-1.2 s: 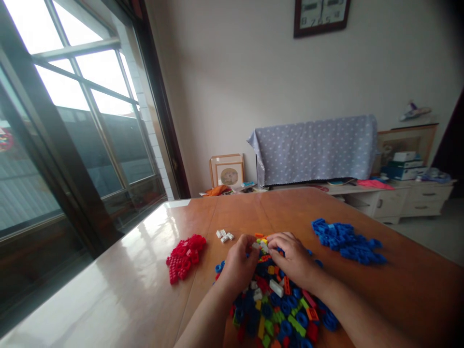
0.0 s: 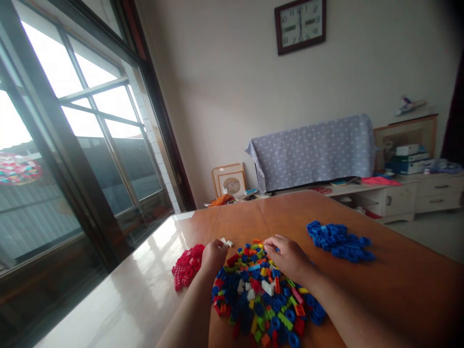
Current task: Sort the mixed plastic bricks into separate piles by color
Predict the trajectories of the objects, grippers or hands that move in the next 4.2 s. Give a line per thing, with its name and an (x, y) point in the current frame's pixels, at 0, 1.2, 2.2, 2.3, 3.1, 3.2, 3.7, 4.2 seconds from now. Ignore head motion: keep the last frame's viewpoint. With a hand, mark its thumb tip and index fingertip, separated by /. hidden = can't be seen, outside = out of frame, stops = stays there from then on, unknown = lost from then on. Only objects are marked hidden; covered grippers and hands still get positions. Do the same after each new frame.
left hand: (227, 249)/(225, 250) (233, 243)/(226, 244) (227, 247)/(225, 246) (227, 248)/(224, 247) (226, 246)/(223, 243) (226, 246)/(223, 243) (231, 241)/(224, 238) unknown

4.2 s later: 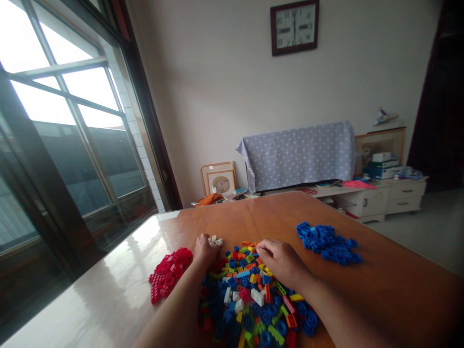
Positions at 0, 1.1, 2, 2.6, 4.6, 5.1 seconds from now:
right hand: (261, 250)/(258, 256) (259, 253)/(257, 259) (261, 254)/(258, 257) (258, 314)/(258, 294) unknown

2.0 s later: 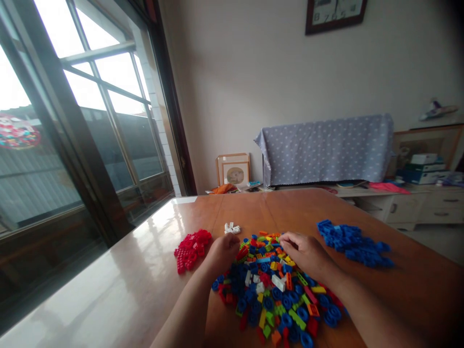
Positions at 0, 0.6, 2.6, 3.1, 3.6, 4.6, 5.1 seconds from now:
left hand: (240, 246)/(240, 247) (249, 268)/(256, 264) (249, 258)/(252, 255) (256, 262)/(261, 261) (243, 248)/(243, 247) (253, 249)/(253, 247) (258, 247)/(261, 246)
right hand: (284, 242)/(280, 246) (280, 295)/(279, 278) unknown

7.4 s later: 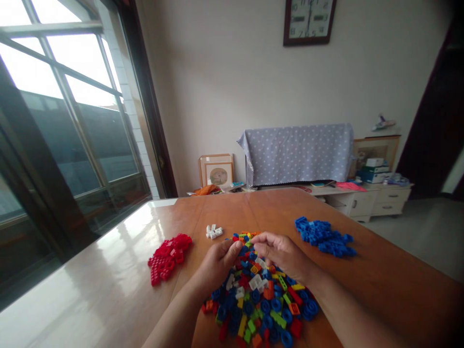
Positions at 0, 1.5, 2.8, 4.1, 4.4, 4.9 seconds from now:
left hand: (242, 245)/(242, 260) (228, 242)/(228, 247) (236, 263)/(241, 258) (254, 304)/(249, 250) (258, 315)/(251, 250) (253, 279)/(254, 255)

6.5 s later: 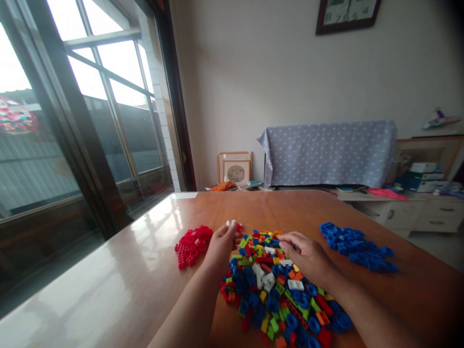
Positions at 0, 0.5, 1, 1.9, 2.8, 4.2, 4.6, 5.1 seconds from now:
handful of red bricks: (239, 230) (204, 231) hidden hidden hidden hidden hidden hidden
left hand: (245, 228)/(243, 235) (201, 233)/(208, 229) (206, 224)/(217, 226) (236, 226)/(238, 232) (240, 226)/(247, 233) (200, 231)/(213, 226) (199, 222)/(214, 223) (198, 219)/(213, 222)
right hand: (283, 245)/(278, 241) (285, 243)/(281, 241) (277, 255)/(271, 247) (269, 265)/(262, 259) (283, 249)/(274, 245) (282, 248)/(275, 246) (274, 256)/(267, 253) (222, 308)/(217, 282)

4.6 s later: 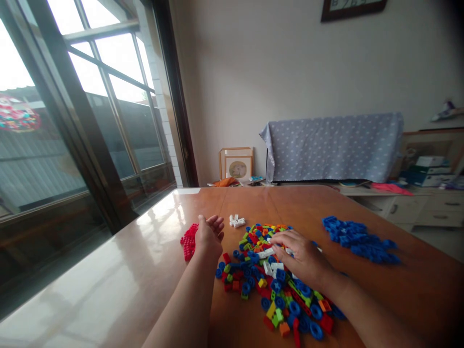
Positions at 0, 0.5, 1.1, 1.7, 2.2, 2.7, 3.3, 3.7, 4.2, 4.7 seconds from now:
left hand: (203, 216)/(217, 217) (202, 213)/(216, 216) (215, 214)/(226, 220) unknown
right hand: (277, 247)/(270, 245) (227, 295)/(221, 272) (224, 270)/(227, 262) (274, 246)/(273, 245) (292, 235)/(288, 234) stops

